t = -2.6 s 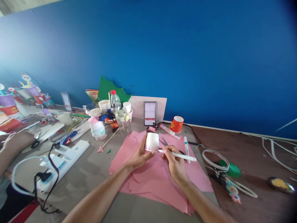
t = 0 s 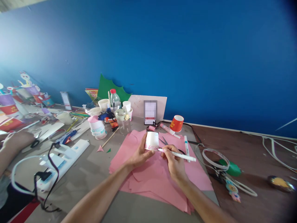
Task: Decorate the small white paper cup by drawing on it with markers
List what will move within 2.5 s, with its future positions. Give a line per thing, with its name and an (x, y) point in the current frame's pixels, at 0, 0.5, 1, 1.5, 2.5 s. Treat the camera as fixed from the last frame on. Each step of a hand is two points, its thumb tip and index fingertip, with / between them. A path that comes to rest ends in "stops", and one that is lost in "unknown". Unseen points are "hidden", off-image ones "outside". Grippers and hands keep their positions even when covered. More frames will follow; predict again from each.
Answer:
right hand: (164, 148)/(163, 152) (165, 148)/(164, 152) (164, 149)/(164, 153) (164, 148)/(164, 152) (165, 145)/(166, 137)

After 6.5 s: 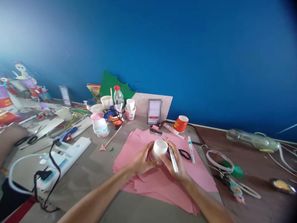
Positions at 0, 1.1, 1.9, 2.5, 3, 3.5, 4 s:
small white paper cup: (159, 151) (152, 146) (149, 144) stops
white marker with pink tip: (173, 159) (179, 155) (174, 154) (168, 155) (166, 155) stops
left hand: (161, 163)/(157, 142) (156, 153)/(154, 141) (152, 150)/(152, 141) (148, 147)/(149, 134) (149, 147)/(149, 134) (150, 147)/(150, 135) (150, 147)/(152, 139)
right hand: (161, 154)/(165, 142) (171, 149)/(170, 140) (164, 149)/(164, 140) (158, 149)/(160, 139) stops

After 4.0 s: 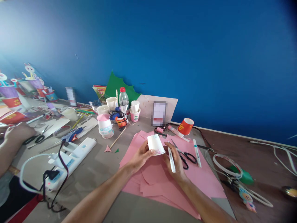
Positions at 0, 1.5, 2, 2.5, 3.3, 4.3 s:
white marker with pink tip: (171, 159) (170, 163) (172, 162) (173, 163) (171, 163) (183, 165)
right hand: (163, 152)/(164, 144) (166, 155)/(163, 147) (168, 155)/(165, 146) (168, 154)/(166, 146) (168, 155)/(164, 147) (174, 158)/(165, 153)

